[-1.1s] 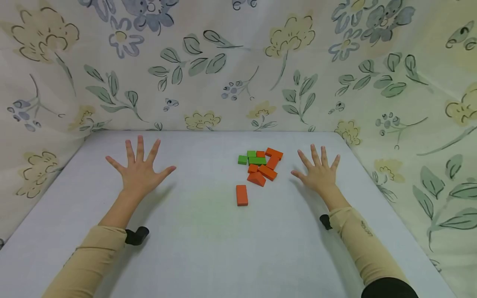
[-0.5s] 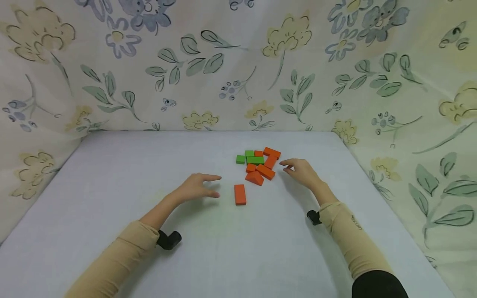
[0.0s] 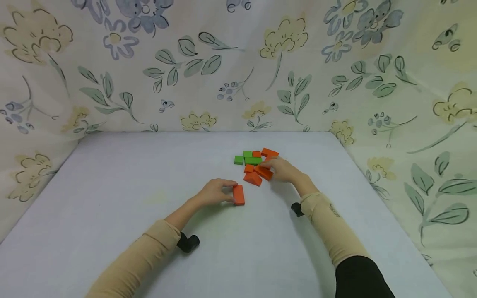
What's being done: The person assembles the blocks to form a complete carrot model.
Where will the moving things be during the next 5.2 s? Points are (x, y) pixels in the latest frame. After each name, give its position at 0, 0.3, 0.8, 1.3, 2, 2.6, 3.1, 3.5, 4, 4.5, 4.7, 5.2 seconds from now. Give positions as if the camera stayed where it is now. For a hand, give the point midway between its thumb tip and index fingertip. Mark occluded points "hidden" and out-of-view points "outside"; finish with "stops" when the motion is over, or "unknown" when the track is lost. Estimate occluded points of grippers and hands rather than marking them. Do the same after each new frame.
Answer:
orange rectangular block: (264, 172) (263, 172) (267, 179) (271, 182) (269, 187) (261, 192) (252, 195) stops
right hand: (267, 170) (263, 171) (266, 179) (271, 182) (269, 187) (261, 192) (252, 196) (250, 195) (248, 195) (248, 195) (250, 189) (276, 162)

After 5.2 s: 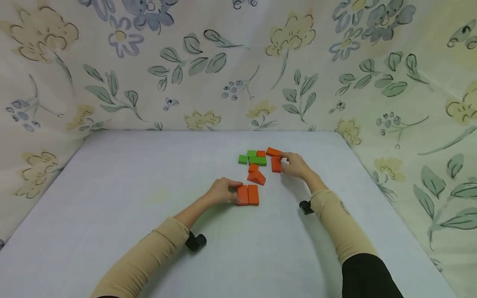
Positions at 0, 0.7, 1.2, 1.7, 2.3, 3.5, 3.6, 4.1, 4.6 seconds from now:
orange rectangular block: (277, 164) (276, 167) (278, 173) (276, 180) (270, 193) (263, 194) stops
right hand: (280, 162) (276, 167) (278, 174) (277, 180) (270, 193) (261, 196) (261, 195) (259, 191) (260, 166)

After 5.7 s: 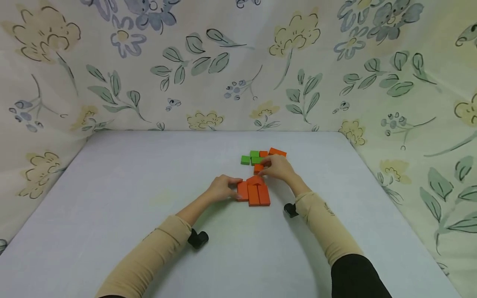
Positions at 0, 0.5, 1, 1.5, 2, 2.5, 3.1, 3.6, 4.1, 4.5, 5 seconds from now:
small orange square block: (259, 169) (272, 189) (267, 207) (265, 207) (265, 203) (264, 209) (254, 211) (252, 206) stops
right hand: (260, 170) (274, 190) (269, 210) (267, 209) (265, 206) (266, 210) (256, 214) (253, 209) (251, 208) (250, 208) (264, 187)

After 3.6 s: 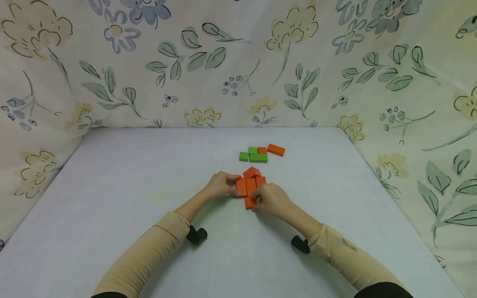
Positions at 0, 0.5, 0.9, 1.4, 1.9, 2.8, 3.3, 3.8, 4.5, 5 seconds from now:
small orange square block: (262, 151) (262, 151) (262, 151) (262, 151) (262, 151) (262, 150) (262, 149) (266, 151) (269, 173) (262, 200)
right hand: (252, 206) (249, 205) (249, 205) (262, 184) (266, 185) (263, 147) (264, 148) (269, 150) (273, 174) (264, 201)

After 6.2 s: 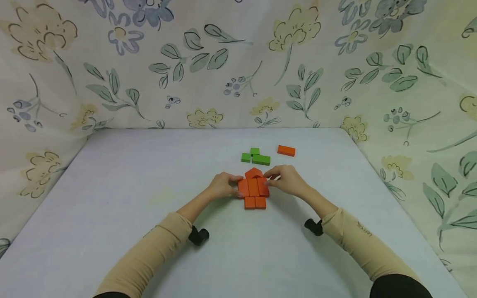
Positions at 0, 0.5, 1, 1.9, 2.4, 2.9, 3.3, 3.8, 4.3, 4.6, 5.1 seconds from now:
orange triangular block: (253, 173) (252, 173) (252, 173) (258, 210) (259, 217) (260, 217) (257, 213) stops
right hand: (264, 183) (255, 171) (253, 172) (262, 211) (257, 220) (266, 216) (264, 211) (263, 207) (262, 209) (267, 191) (276, 161)

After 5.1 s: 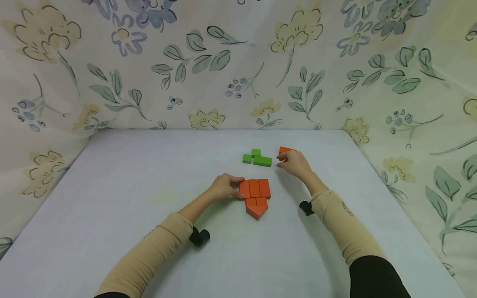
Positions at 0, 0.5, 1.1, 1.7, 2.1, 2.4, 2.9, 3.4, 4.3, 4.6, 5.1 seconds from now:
orange triangular block: (257, 212) (257, 212) (257, 212) (257, 212) (257, 212) (257, 212) (258, 225) stops
orange rectangular block: (285, 150) (287, 151) (287, 152) (287, 163) (272, 181) (263, 198) (258, 213) stops
right hand: (277, 162) (286, 154) (295, 156) (295, 166) (282, 185) (272, 199) (268, 214) (268, 217) (261, 226) (261, 225) (262, 207)

